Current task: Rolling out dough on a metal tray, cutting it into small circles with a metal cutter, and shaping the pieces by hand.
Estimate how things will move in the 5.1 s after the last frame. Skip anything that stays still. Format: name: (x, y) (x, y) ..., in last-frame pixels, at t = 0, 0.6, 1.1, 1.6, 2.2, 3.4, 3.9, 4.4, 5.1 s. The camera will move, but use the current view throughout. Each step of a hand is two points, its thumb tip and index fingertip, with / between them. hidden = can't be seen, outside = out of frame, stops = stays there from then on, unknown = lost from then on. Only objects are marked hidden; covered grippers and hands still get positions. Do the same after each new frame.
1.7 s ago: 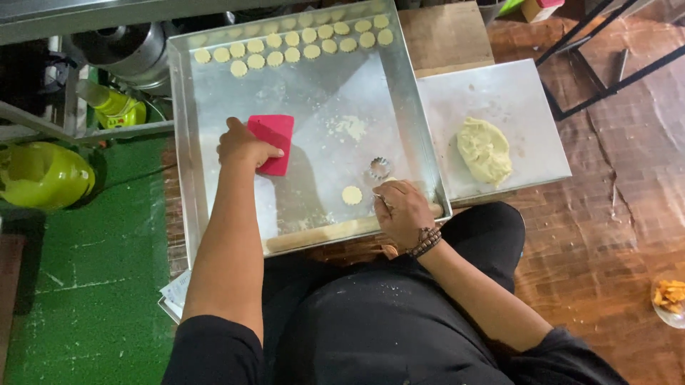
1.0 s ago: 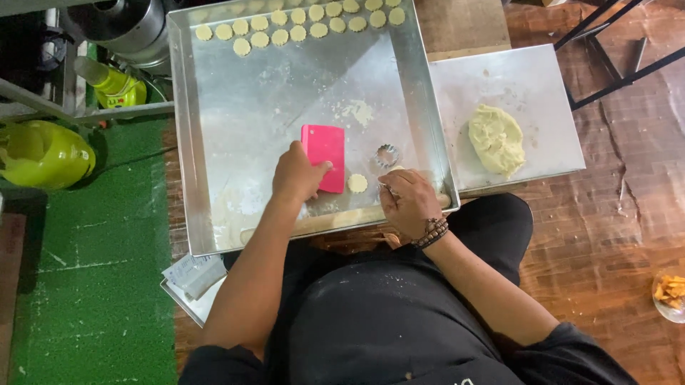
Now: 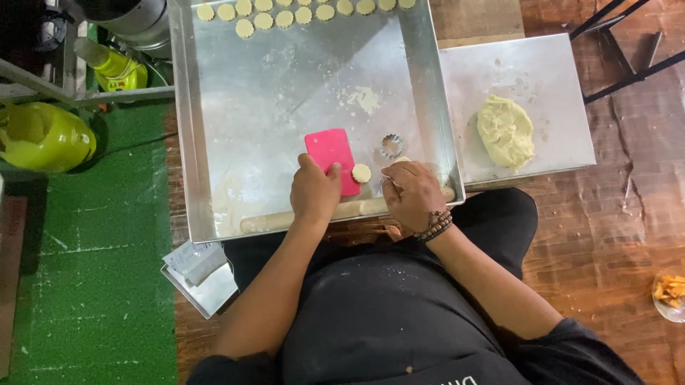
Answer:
pink plastic dough scraper: (332, 161) (336, 149) (340, 143) (343, 143) (339, 146) (307, 117) (170, 19) (173, 11) outside
small cut dough circle: (362, 173) (363, 172) (365, 170) (365, 172) (362, 177) (340, 134) (218, 29) stops
left hand: (337, 166)/(315, 165) (340, 153)/(319, 153) (344, 147)/(323, 145) (351, 149)/(325, 146) (346, 151)/(323, 151) (305, 119)/(300, 128) (175, 34)/(174, 36) (178, 29)/(178, 29) (190, 22)/(183, 23)
right hand: (387, 180)/(383, 175) (388, 180)/(382, 174) (387, 180)/(381, 174) (389, 180)/(383, 171) (366, 183)/(362, 168) (390, 175)/(383, 158) (389, 177)/(384, 165) stops

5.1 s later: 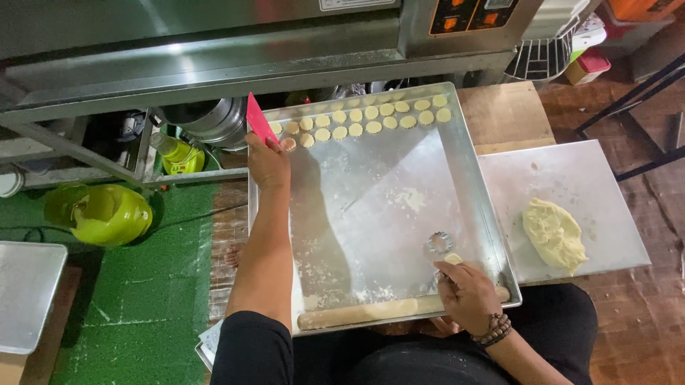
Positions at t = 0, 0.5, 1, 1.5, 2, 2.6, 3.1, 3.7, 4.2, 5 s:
pink plastic dough scraper: (260, 122) (257, 127) (365, 221) (381, 230) stops
small piece of dough: (453, 260) (453, 260) (443, 265) (443, 262) (423, 286) hidden hidden hidden hidden hidden
left hand: (265, 141)/(260, 141) (268, 148)/(249, 145) (370, 226)/(351, 214) (413, 260)/(407, 237) (425, 255)/(427, 275) (424, 289)/(401, 311) (420, 285)/(402, 311) (418, 284)/(403, 309) stops
right hand: (443, 279)/(436, 265) (445, 274)/(440, 264) (433, 279)/(449, 257) (437, 268)/(445, 260) (421, 294)/(401, 290) (575, 243)/(569, 235) (546, 236)/(547, 241) (556, 240)/(551, 248) (559, 225)/(544, 226) (561, 229)/(560, 242)

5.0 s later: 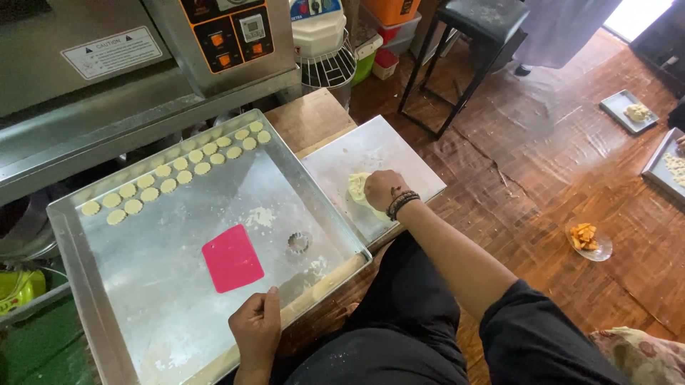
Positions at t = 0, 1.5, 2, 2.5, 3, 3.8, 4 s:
small piece of dough: hidden hidden (319, 269) (276, 303) (291, 286) (279, 300) (286, 297)
left hand: (272, 291)/(269, 320) (271, 291)/(279, 314) (269, 278)/(283, 267) (269, 298)/(256, 261) (293, 302)/(280, 275) (279, 300)/(282, 300) (281, 308)/(282, 283)
right hand: (378, 190)/(379, 199) (392, 195)/(364, 187) (325, 268)/(306, 260) (276, 313)/(265, 298) (295, 285)/(293, 270) (290, 298)/(277, 292) (290, 293)/(285, 289)

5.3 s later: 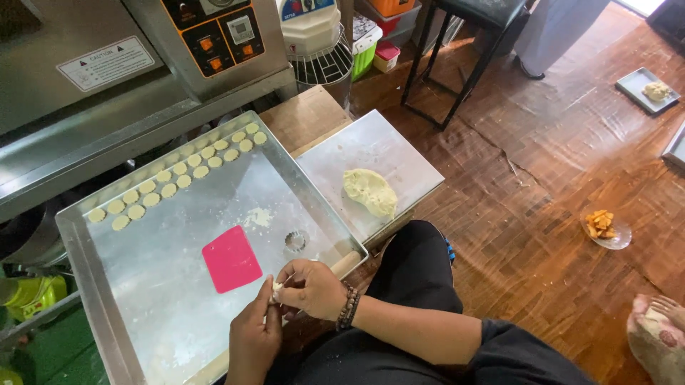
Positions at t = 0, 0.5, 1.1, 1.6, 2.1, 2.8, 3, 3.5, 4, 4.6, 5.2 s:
small piece of dough: (276, 290) (267, 304) (273, 303) (275, 295) (273, 301) (290, 288) (285, 294) (271, 297) (277, 292) (279, 304) (277, 295)
left hand: (272, 306)/(270, 279) (272, 307)/(271, 293) (264, 309)/(274, 295) (277, 299)/(272, 284) (272, 306)/(276, 298) (286, 305)/(283, 283) (293, 304)/(279, 283) (282, 298)/(274, 305) (285, 306)/(266, 285) (274, 305)/(272, 296) (288, 305)/(273, 286)
right hand: (275, 292)/(279, 288) (277, 301)/(270, 297) (269, 303)/(273, 290) (286, 296)/(281, 296) (278, 300)/(278, 290) (297, 284)/(290, 276) (292, 286)/(280, 279) (275, 299)/(267, 286) (283, 290)/(283, 281) (281, 300)/(284, 295) (284, 293)/(285, 281)

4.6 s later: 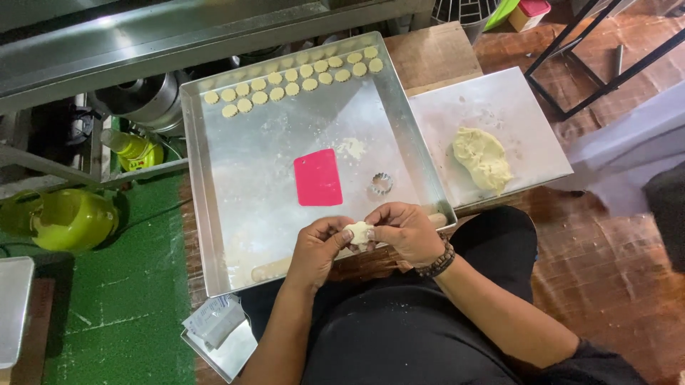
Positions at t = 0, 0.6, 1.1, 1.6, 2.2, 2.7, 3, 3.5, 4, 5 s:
left hand: (355, 233)/(353, 224) (368, 238)/(358, 215) (365, 242)/(361, 224) (358, 234)/(365, 228) (363, 244)/(362, 213) (367, 240)/(361, 214) (356, 231)/(357, 219) (352, 235)/(360, 217) (352, 245)/(357, 220) (346, 232)/(353, 225)
right hand: (365, 230)/(368, 227) (365, 225)/(369, 215) (361, 236)/(363, 221) (358, 234)/(364, 228) (369, 224)/(369, 216) (361, 222)/(365, 218) (361, 226)/(361, 223) (355, 236)/(359, 225) (366, 231)/(362, 221) (356, 242)/(353, 224)

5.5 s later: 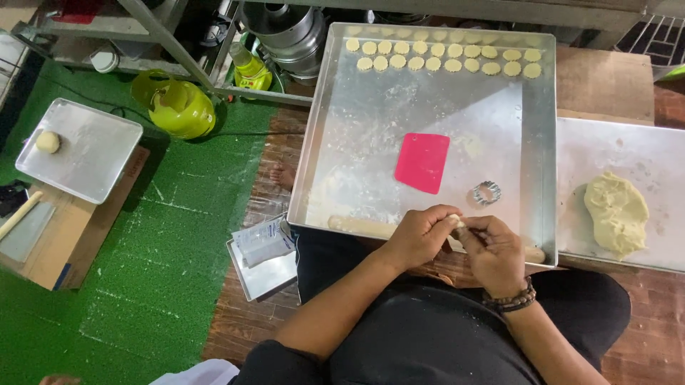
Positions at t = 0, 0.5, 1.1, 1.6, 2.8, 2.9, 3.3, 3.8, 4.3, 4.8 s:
small piece of dough: (456, 222) (461, 226) (443, 217) (442, 225) (456, 229) (456, 229) (441, 221) (439, 219) (441, 222) (442, 227)
left hand: (451, 219)/(464, 216) (462, 238)/(466, 209) (446, 224)/(449, 219) (445, 235)/(449, 204) (455, 243)/(461, 212) (455, 244)/(461, 214) (451, 228)/(448, 216) (437, 223)/(447, 221) (442, 232)/(448, 218) (449, 235)/(451, 223)
right hand: (460, 229)/(461, 221) (464, 221)/(461, 225) (446, 246)/(455, 212) (437, 243)/(445, 214) (461, 227)/(467, 216) (458, 226)/(465, 220) (455, 230)/(452, 223) (436, 244)/(450, 218) (446, 234)/(445, 219) (453, 235)/(452, 223)

